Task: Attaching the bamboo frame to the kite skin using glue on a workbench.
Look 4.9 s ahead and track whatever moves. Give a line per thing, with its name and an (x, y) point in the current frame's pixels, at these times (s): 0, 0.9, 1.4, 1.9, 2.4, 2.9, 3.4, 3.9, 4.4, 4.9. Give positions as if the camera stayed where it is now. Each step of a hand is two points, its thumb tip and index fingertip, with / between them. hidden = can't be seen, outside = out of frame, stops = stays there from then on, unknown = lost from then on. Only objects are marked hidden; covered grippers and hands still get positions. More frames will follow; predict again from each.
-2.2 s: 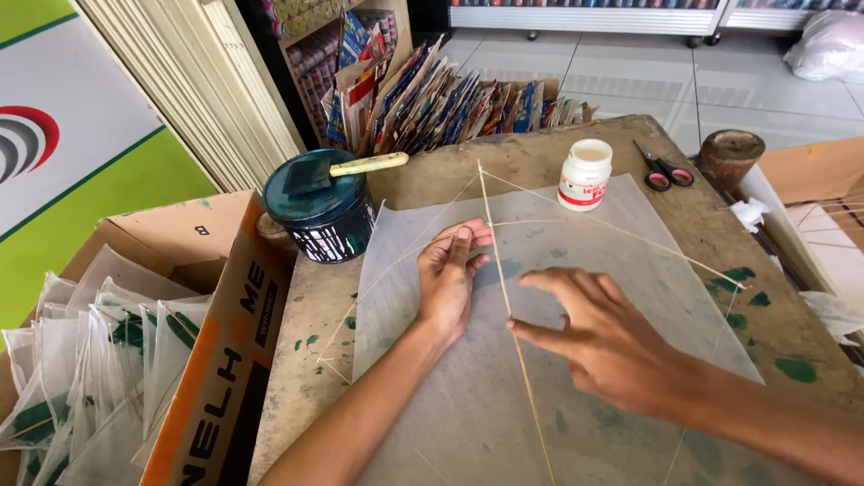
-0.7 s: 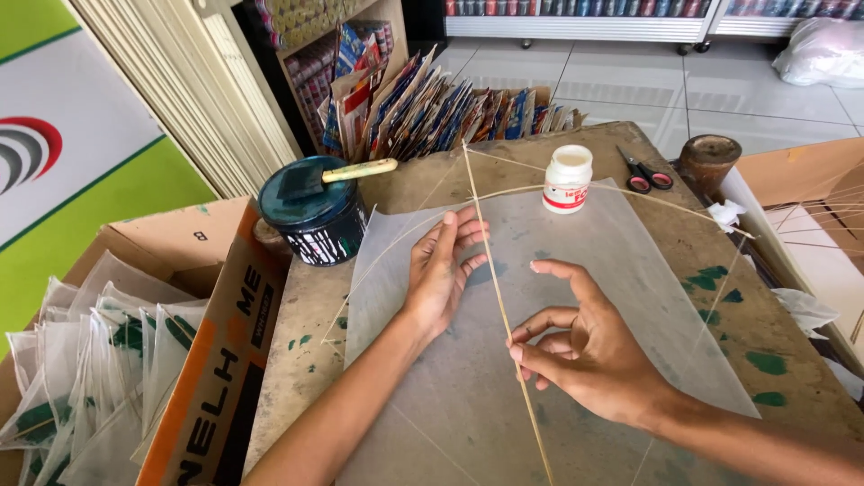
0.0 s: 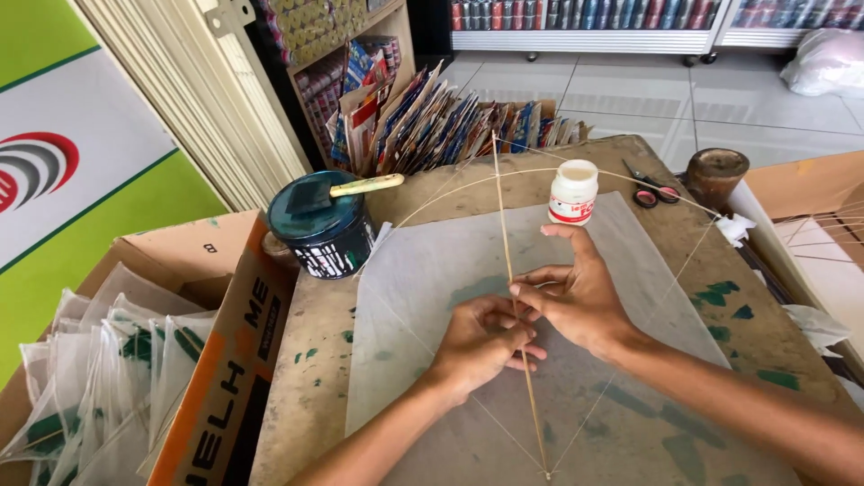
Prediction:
bamboo kite frame with string: (509, 263) (530, 247) (544, 259) (542, 264) (542, 260) stops
left hand: (534, 333)/(529, 315) (547, 310)/(551, 303) (564, 312)/(562, 304) (553, 313)/(559, 315) (559, 309)/(557, 312) stops
right hand: (519, 291)/(543, 230) (530, 268)/(551, 219) (549, 267)/(558, 219) (575, 220)/(566, 182) (566, 223)/(566, 189) (567, 223)/(571, 195) (571, 229)/(570, 191) (604, 232)/(583, 202) (576, 288)/(546, 273) (575, 286)/(538, 265)

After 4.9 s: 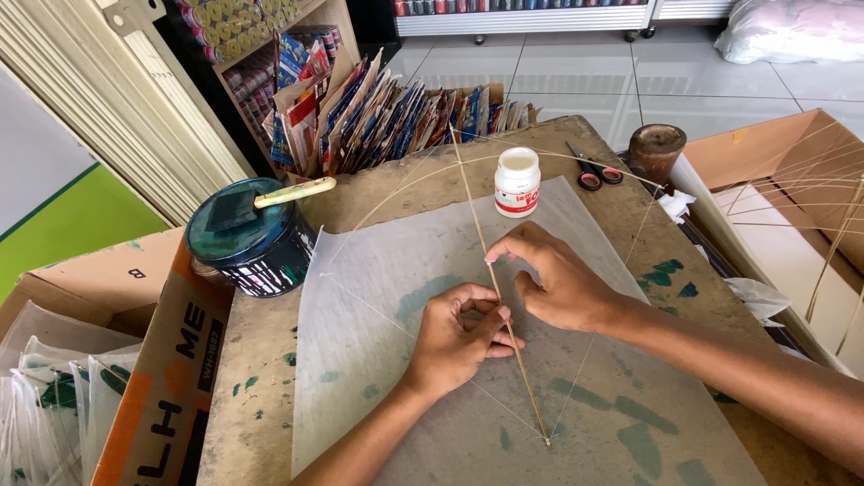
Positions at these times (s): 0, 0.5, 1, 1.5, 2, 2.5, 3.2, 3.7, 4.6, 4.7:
right hand: (526, 279)/(486, 260) (518, 250)/(480, 235) (532, 277)/(488, 261) (533, 291)/(490, 271) (519, 255)/(480, 228) (535, 299)/(494, 279) (538, 295)/(496, 289) (520, 254)/(471, 245) (540, 297)/(493, 284) (537, 291)/(490, 271)

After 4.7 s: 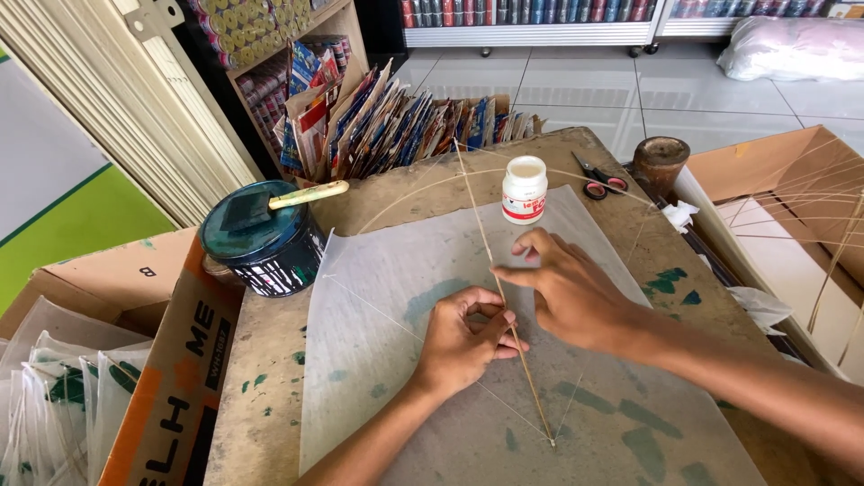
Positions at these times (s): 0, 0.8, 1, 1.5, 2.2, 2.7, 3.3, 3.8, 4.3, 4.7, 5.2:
bamboo kite frame with string: (490, 258) (491, 255) (495, 261) (496, 267) (466, 276) (464, 276) (484, 258) (488, 267) (488, 252) (501, 255) (499, 254)
left hand: (516, 317)/(512, 307) (517, 311)/(512, 304) (517, 307)/(512, 298) (523, 333)/(488, 296) (519, 336)/(466, 308) (488, 341)/(463, 310) (480, 353)/(453, 339) (473, 346)/(458, 342) (547, 363)/(499, 334) (526, 355)/(482, 337) (508, 337)/(460, 315)
right hand: (543, 296)/(497, 276) (540, 295)/(498, 264) (531, 323)/(518, 258) (525, 322)/(520, 249) (523, 319)/(524, 263) (505, 340)/(505, 278) (513, 327)/(531, 263) (516, 329)/(535, 263) (517, 328)/(540, 267) (511, 316)/(535, 273) (508, 310)/(532, 268)

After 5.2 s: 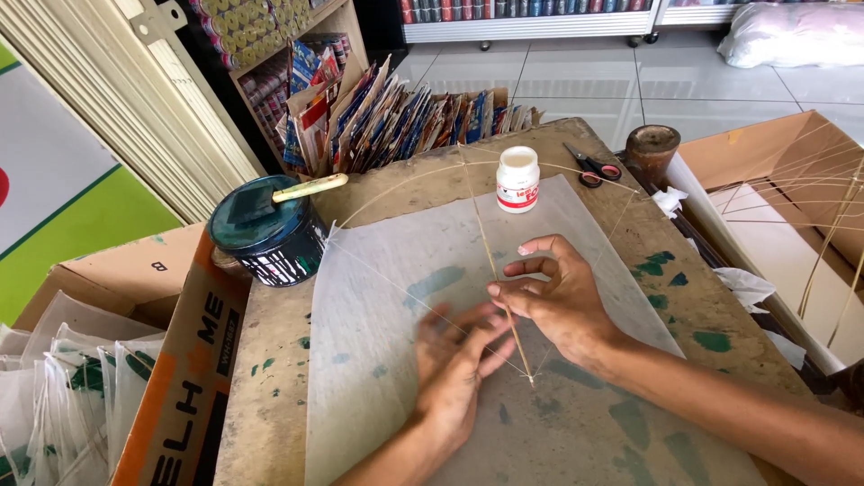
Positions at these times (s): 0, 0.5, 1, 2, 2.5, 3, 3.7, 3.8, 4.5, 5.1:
left hand: (495, 320)/(452, 302) (531, 349)/(517, 310) (529, 345)/(509, 297) (526, 346)/(506, 298) (527, 346)/(505, 299) (525, 346)/(509, 306) (525, 348)/(509, 310) (525, 348)/(511, 309) (523, 347)/(511, 320) (522, 346)/(512, 321)
right hand: (495, 295)/(518, 255) (524, 258)/(491, 245) (524, 256)/(483, 246) (520, 266)/(478, 247) (516, 204)/(507, 164) (514, 214)/(512, 177) (511, 214)/(510, 179) (513, 214)/(510, 172) (539, 280)/(494, 276) (535, 278)/(489, 276)

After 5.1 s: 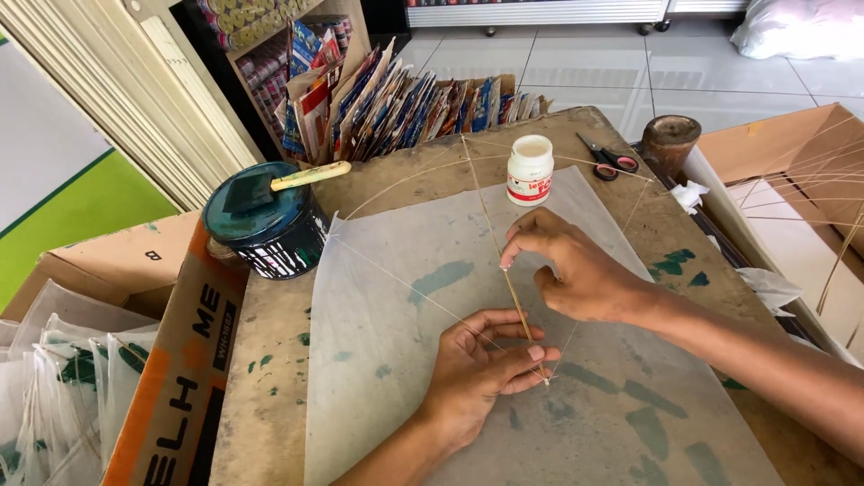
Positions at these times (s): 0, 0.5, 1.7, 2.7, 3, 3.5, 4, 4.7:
right hand: (554, 274)/(505, 272) (551, 274)/(499, 258) (542, 284)/(497, 259) (536, 246)/(488, 230) (554, 287)/(503, 276) (542, 273)/(491, 262) (572, 288)/(509, 278) (567, 309)/(504, 296)

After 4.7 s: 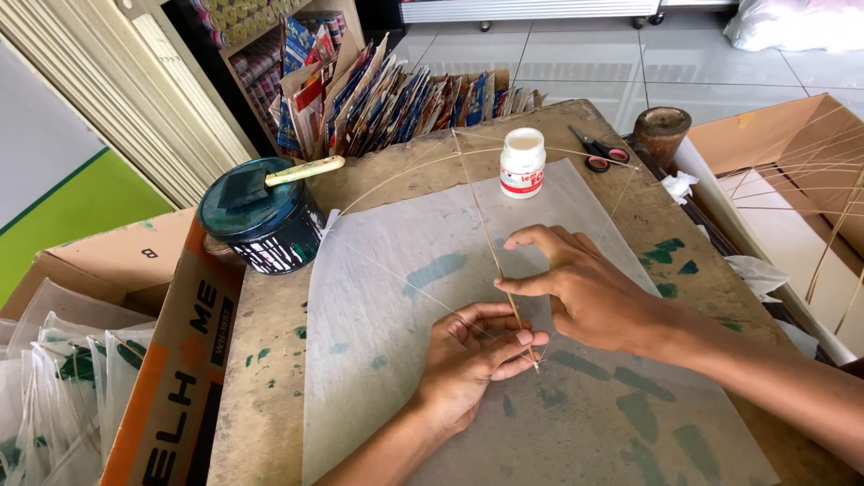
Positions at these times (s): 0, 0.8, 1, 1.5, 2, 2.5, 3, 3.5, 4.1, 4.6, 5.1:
left hand: (532, 335)/(518, 312) (533, 333)/(518, 307) (538, 338)/(520, 304) (550, 368)/(530, 321) (552, 366)/(523, 326) (550, 358)/(525, 348) (544, 349)/(533, 338) (543, 354)/(533, 332) (546, 353)/(534, 334) (535, 353)/(530, 335) (537, 351)/(529, 334)
right hand: (559, 298)/(497, 287) (530, 185)/(525, 142) (531, 191)/(518, 151) (527, 196)/(523, 160) (527, 197)/(526, 157) (541, 185)/(519, 141) (564, 269)/(519, 257) (561, 297)/(521, 307) (558, 298)/(519, 305) (550, 272)/(496, 268) (556, 285)/(504, 288)

